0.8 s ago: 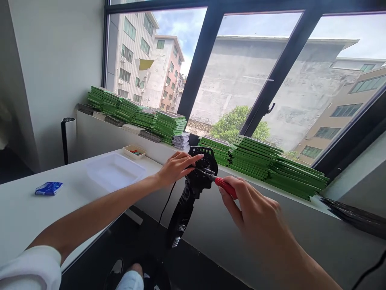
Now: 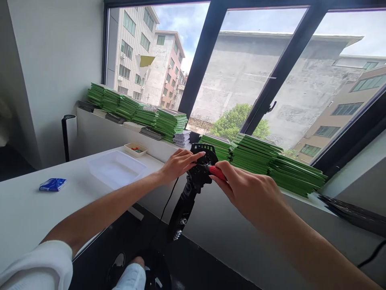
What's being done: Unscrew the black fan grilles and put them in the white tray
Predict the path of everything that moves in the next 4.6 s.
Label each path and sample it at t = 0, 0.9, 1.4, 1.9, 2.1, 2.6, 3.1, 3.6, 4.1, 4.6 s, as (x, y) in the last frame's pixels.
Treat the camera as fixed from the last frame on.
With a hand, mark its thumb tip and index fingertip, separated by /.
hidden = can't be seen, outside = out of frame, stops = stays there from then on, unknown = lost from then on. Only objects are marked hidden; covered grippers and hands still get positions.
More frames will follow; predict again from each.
red-handled screwdriver: (215, 171) (218, 165) (223, 167) (221, 166) (223, 165) (223, 167) (220, 167) (224, 167) (218, 166) (222, 164)
left hand: (196, 164)/(205, 151) (194, 163)/(204, 153) (199, 151)/(196, 136) (201, 149)/(203, 144) stops
right hand: (214, 174)/(222, 175) (212, 165)/(220, 162) (214, 163)/(225, 163) (215, 167)/(225, 163) (216, 166)/(228, 163) (215, 166)/(229, 167) (215, 166)/(225, 163) (215, 163)/(227, 167) (215, 161)/(229, 165) (213, 163)/(224, 161)

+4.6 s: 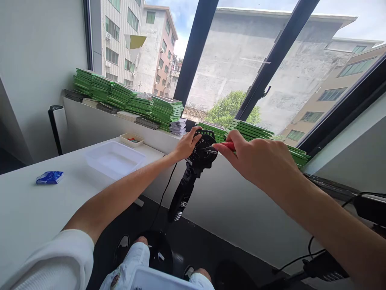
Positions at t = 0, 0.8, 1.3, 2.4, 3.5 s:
red-handled screwdriver: (224, 146) (224, 146) (224, 150) (225, 150) (226, 155)

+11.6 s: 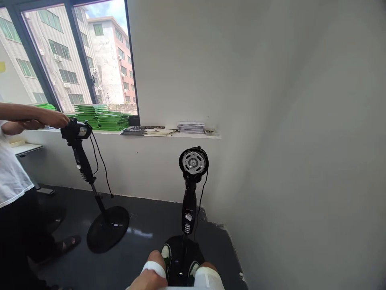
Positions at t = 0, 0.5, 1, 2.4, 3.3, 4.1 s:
red-handled screwdriver: hidden outside outside outside (219, 239) (215, 173)
black fan grille: hidden outside outside (188, 268) (186, 218) (193, 162)

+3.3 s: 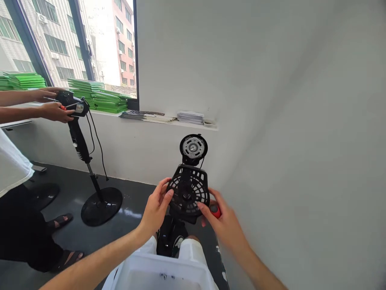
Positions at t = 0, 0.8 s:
red-handled screwdriver: (215, 211) (216, 157)
black fan grille: (188, 193) (197, 147)
left hand: (172, 188)/(172, 180) (185, 143)/(183, 144)
right hand: (199, 200)/(200, 189) (205, 149)/(209, 144)

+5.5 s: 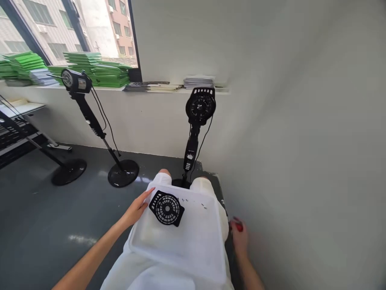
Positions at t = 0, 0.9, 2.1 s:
red-handled screwdriver: (238, 226) (213, 207) hidden
white plastic tray: (179, 232) (181, 222) (185, 186)
left hand: (148, 202)/(154, 186) (150, 200)/(154, 192) (188, 189)/(188, 193)
right hand: (234, 210)/(234, 211) (194, 199)/(189, 199) unknown

